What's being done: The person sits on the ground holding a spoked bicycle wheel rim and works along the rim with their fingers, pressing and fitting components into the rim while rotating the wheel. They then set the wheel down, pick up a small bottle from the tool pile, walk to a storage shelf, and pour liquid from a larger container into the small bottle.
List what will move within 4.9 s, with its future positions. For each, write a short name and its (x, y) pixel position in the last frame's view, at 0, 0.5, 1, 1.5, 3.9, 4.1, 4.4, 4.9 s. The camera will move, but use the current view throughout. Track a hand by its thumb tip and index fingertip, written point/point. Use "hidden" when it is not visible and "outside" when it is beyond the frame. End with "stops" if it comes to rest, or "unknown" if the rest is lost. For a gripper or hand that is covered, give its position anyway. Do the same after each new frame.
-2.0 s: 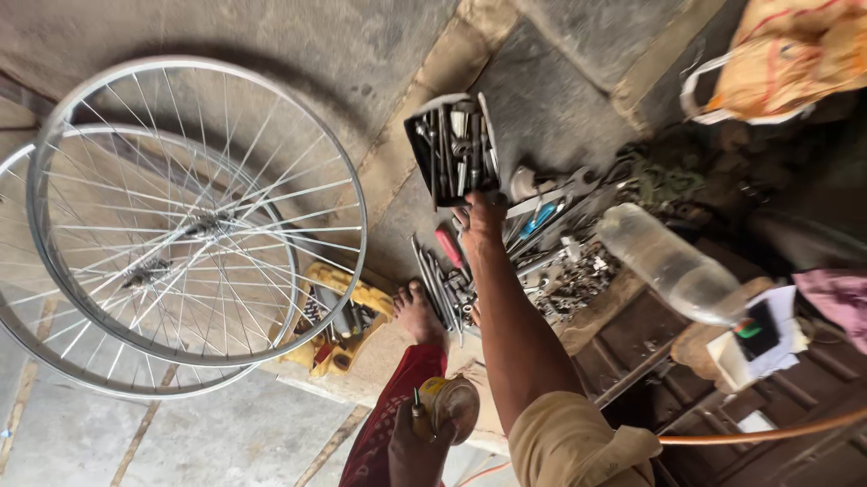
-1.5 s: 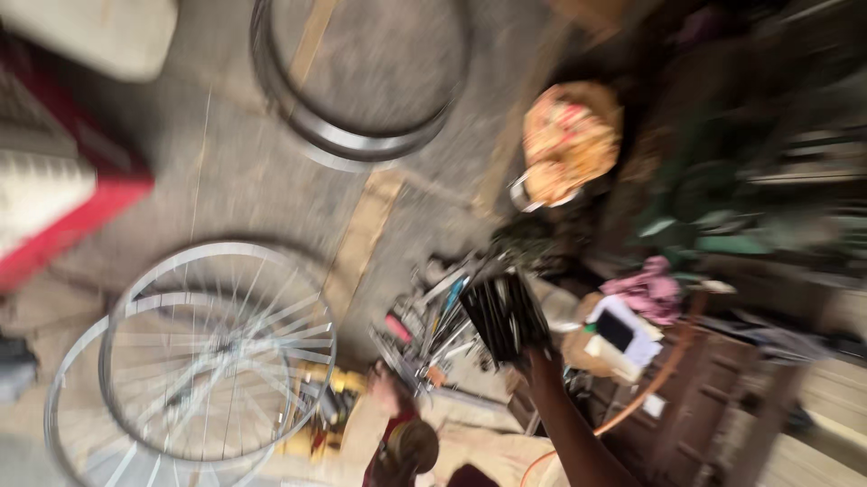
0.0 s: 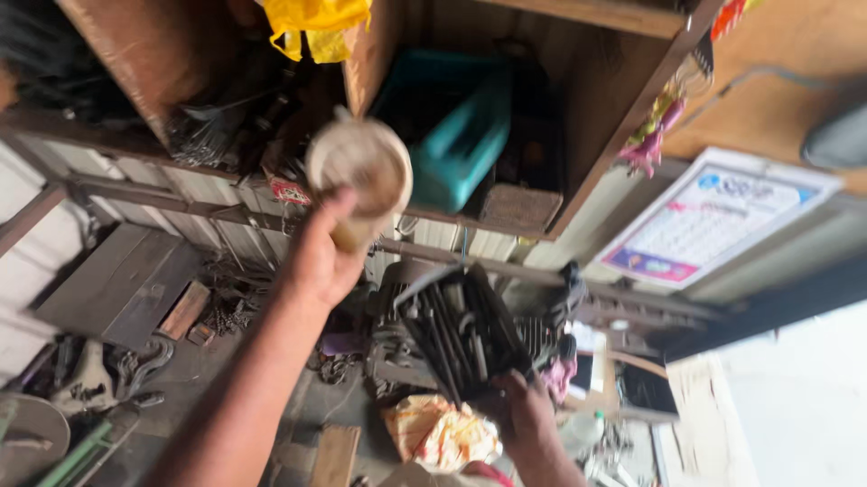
black tray of tools: (461, 335) (423, 219) hidden hidden hidden hidden hidden hidden
round lidded tub with yellow label: (359, 169) (393, 52) (399, 144) (364, 190) hidden hidden hidden hidden
small yellow bottle: (352, 234) (356, 119) (367, 206) (336, 253) hidden hidden hidden outside
left hand: (345, 187)/(360, 155) (358, 48)/(373, 31) (381, 158)/(386, 139) (342, 212)/(354, 201) unknown
right hand: (499, 378)/(500, 354) (448, 263)/(445, 264) (445, 207)/(446, 204) (445, 201)/(469, 154) unknown

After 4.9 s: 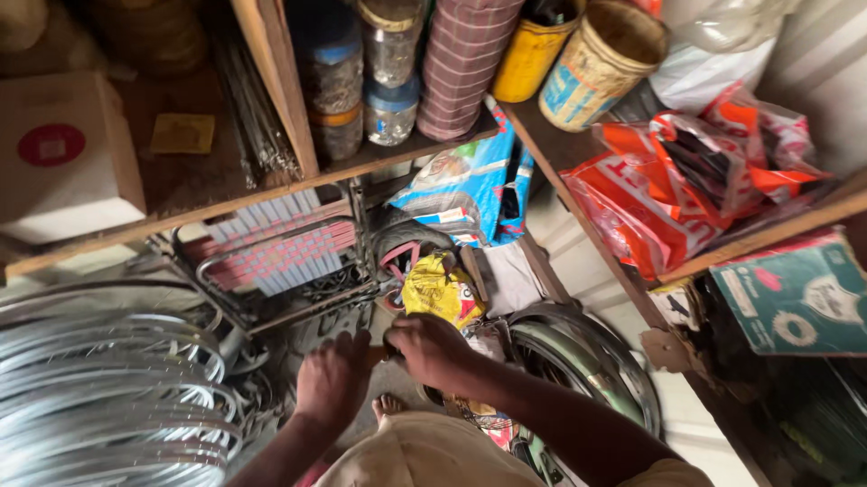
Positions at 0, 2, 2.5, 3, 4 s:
small yellow bottle: (375, 354) (348, 352) (284, 375) (208, 399) (220, 479)
small bottle nozzle cap: (392, 352) (348, 286) (269, 314) (187, 344) (224, 437)
left hand: (375, 364)/(363, 353) (384, 353)/(360, 295) (323, 368)/(288, 321) (254, 384)/(208, 343) (256, 478)/(244, 440)
right hand: (401, 361)/(400, 347) (388, 258)/(379, 250) unknown

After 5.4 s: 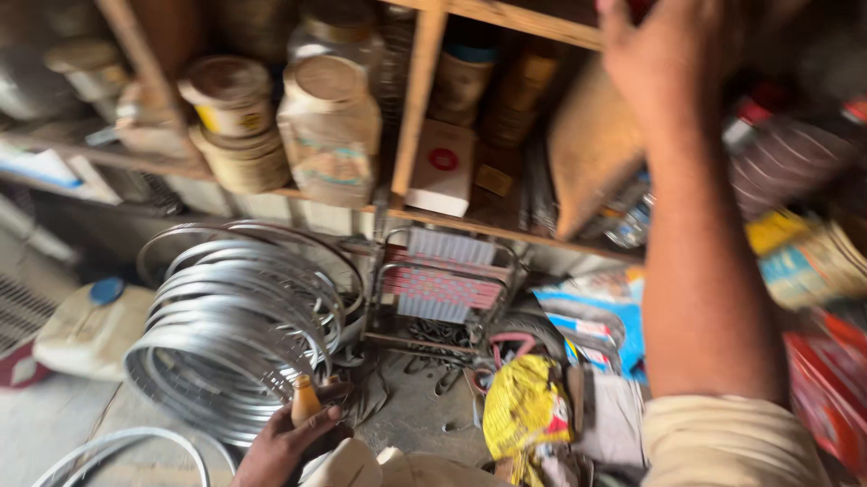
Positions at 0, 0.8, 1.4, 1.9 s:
small yellow bottle: (305, 402) outside outside (107, 453)
small bottle nozzle cap: hidden hidden (47, 476) (69, 400)
white oil jug with red neck ring: (345, 468) outside (220, 409) (198, 183)
left hand: (333, 411)/(340, 394) outside/(200, 478) (132, 479)/(86, 454) (160, 448)/(116, 379)
right hand: (619, 21)/outside outside (247, 449)/(210, 377) (262, 230)/(184, 143)

